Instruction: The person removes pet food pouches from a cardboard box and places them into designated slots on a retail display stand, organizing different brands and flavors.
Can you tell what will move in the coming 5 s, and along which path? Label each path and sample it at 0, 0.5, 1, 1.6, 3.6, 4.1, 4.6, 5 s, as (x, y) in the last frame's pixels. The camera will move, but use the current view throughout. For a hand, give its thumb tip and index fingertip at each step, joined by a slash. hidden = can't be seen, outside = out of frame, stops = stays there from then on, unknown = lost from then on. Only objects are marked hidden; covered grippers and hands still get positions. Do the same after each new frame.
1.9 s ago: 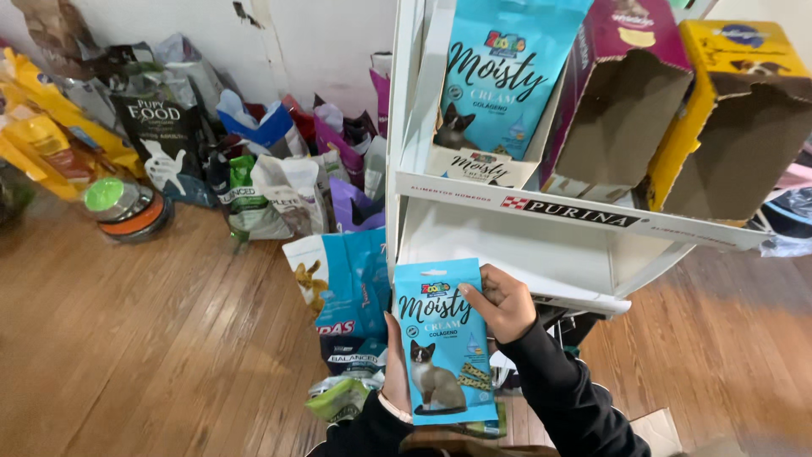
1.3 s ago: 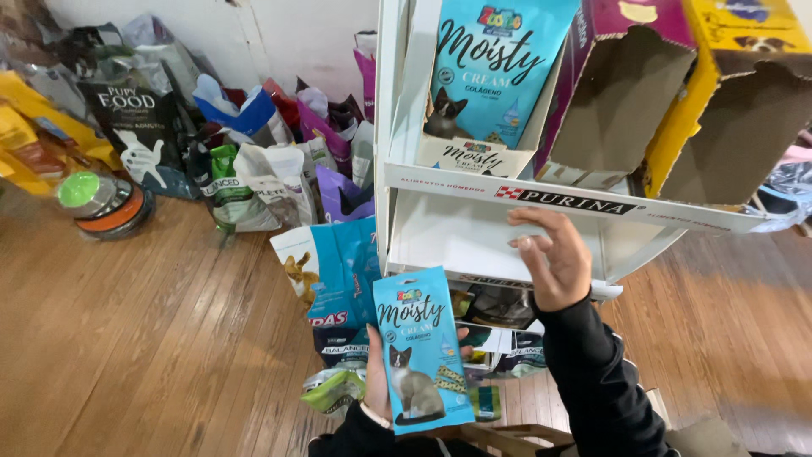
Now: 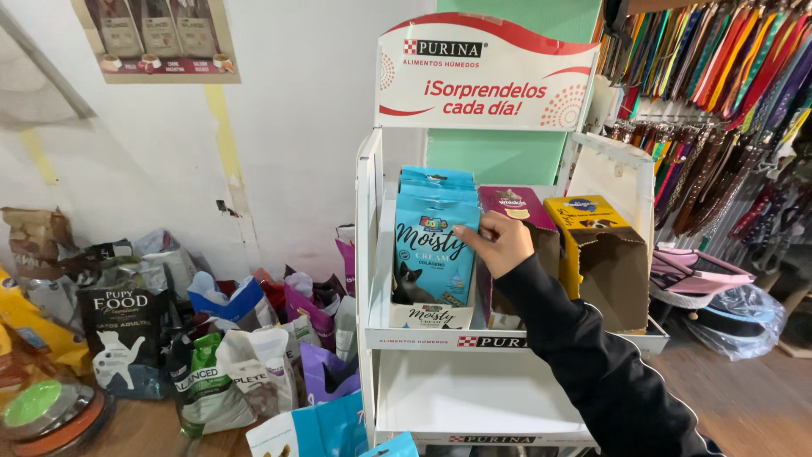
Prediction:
blue Moisty cat treat pouch: (435, 251) (469, 214) (446, 416) outside hidden hidden outside outside
blue Moisty cat treat pouch: hidden (436, 264) (436, 264) (436, 264) (437, 250) (489, 222) (572, 440) outside
right hand: (459, 228)/(489, 245) (513, 179)/(518, 184) (470, 351)/(486, 352) outside (469, 213)/(479, 220) (543, 169)/(547, 182) (615, 395)/(617, 406) outside

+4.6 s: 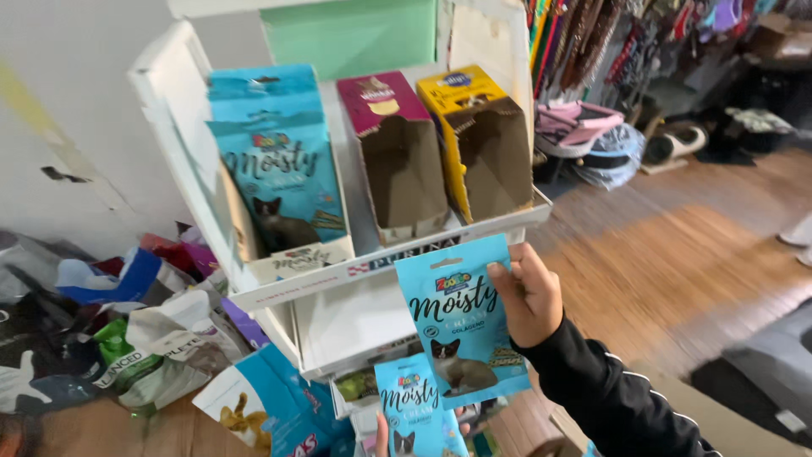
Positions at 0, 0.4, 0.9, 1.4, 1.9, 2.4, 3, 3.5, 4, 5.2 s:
blue Moisty cat treat pouch: hidden hidden hidden hidden hidden hidden hidden hidden (539, 405) (570, 408)
blue Moisty cat treat pouch: (416, 409) (517, 376) (635, 315) (671, 352) (717, 343) (671, 347) (700, 330) (663, 354) (702, 369) (704, 450)
blue Moisty cat treat pouch: (463, 320) (525, 385) (574, 444) outside outside outside outside outside (631, 422) (631, 422)
left hand: (376, 410)/(441, 399) (443, 399)/(488, 386) (527, 390)/(555, 404) (528, 402)/(557, 408) (547, 390)/(596, 401) (511, 380)/(573, 402) (541, 382)/(590, 407) (504, 387)/(566, 405) (554, 415)/(565, 425) (545, 377)/(577, 408)
right hand: (495, 268)/(499, 276) (548, 341)/(562, 358) (579, 410)/(592, 403) outside outside outside outside outside/(607, 449) outside outside

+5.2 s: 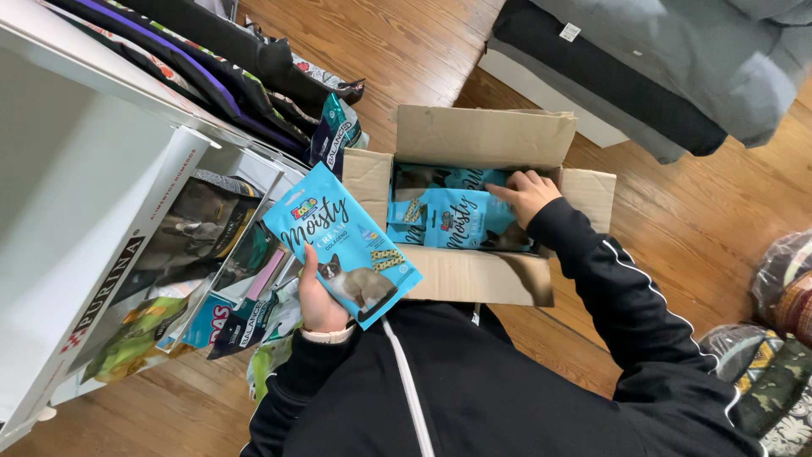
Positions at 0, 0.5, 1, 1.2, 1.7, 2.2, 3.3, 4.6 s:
blue Moisty cat treat pouch: (343, 245) (352, 246) (392, 266) (425, 278) (467, 215) (471, 225) (470, 224) hidden
blue Moisty cat treat pouch: (472, 220) (479, 224) (510, 238) (510, 238) hidden hidden hidden hidden
left hand: (296, 233)/(352, 236) (303, 227)/(365, 249) (371, 237)/(386, 240) (419, 270)/(428, 243) (413, 234)/(402, 199) (446, 256)/(422, 206) (472, 269)/(441, 222) outside
right hand: (510, 199)/(491, 187) (466, 248)/(458, 202) (467, 218)/(451, 202) (459, 225)/(451, 188) (515, 234)/(542, 186) (506, 244)/(529, 193) (462, 256)/(442, 218) outside

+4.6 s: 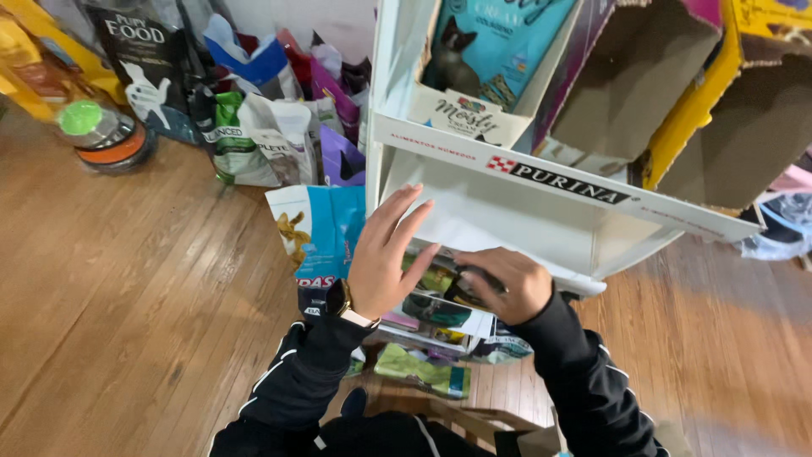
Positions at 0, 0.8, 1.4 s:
blue Moisty cat treat pouch: (492, 48) (491, 8) outside
left hand: (436, 242)/(433, 203) (488, 145)/(479, 80) (501, 174)/(475, 91)
right hand: (463, 275)/(456, 257) outside outside

